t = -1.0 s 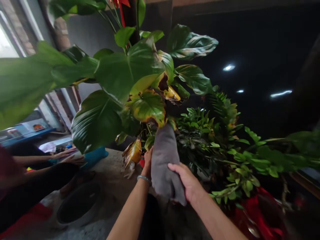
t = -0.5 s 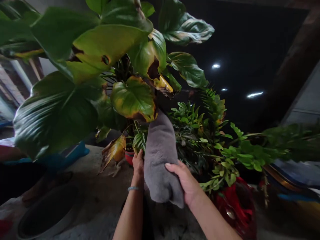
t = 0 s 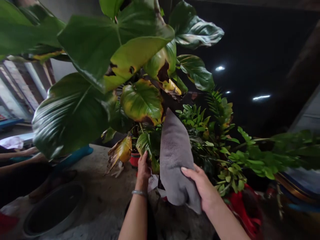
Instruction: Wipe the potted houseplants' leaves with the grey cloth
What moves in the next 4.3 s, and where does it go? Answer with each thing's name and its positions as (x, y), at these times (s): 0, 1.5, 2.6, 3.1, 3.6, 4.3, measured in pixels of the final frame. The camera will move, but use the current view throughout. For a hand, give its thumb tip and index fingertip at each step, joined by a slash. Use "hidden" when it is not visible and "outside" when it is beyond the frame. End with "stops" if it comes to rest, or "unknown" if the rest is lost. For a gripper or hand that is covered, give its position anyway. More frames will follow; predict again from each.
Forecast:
grey cloth: (177, 162) (196, 174) (217, 180) (206, 177) (209, 172) (203, 220)
left hand: (149, 149)/(149, 148) (161, 165)/(163, 160) (166, 168)/(167, 164) (167, 168)/(169, 167) (165, 169)/(167, 164) (201, 234)/(192, 206)
right hand: (182, 171)/(182, 165) (202, 186)/(194, 182) (216, 180)/(211, 182) (212, 184)/(201, 182) (219, 181)/(206, 175) (209, 236)/(206, 224)

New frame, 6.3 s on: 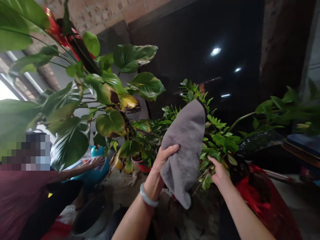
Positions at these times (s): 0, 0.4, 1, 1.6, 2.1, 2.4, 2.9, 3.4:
grey cloth: (184, 150) (188, 193) (174, 163) (171, 154) (171, 158) (175, 199) (180, 198) (177, 197)
left hand: (183, 147)/(183, 143) (185, 186)/(190, 172) (171, 161)/(174, 152) (171, 154)/(170, 147) (171, 153)/(171, 147) (177, 192)/(182, 177) (182, 193)/(186, 178) (181, 187)/(184, 173)

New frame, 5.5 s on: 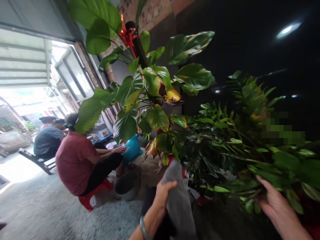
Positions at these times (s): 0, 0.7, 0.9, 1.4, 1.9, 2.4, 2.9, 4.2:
grey cloth: (178, 199) (170, 188) (173, 144) (170, 161) (185, 177) (210, 183) (222, 208) (216, 175)
left hand: (175, 178)/(173, 176) (170, 176)/(167, 169) (170, 147)/(165, 142) (172, 158)/(164, 151) (180, 175)/(173, 160) (204, 179)/(200, 163) (217, 199)/(217, 182) (211, 166)/(214, 154)

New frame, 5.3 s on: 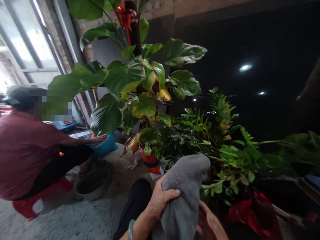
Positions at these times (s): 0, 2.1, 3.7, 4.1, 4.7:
grey cloth: (183, 195) (155, 163) (163, 154) (170, 176) (188, 181)
right hand: (203, 207)/(189, 197) (157, 162)/(159, 156) (164, 156)/(166, 153) (173, 177)/(177, 172) (192, 180)/(195, 176)

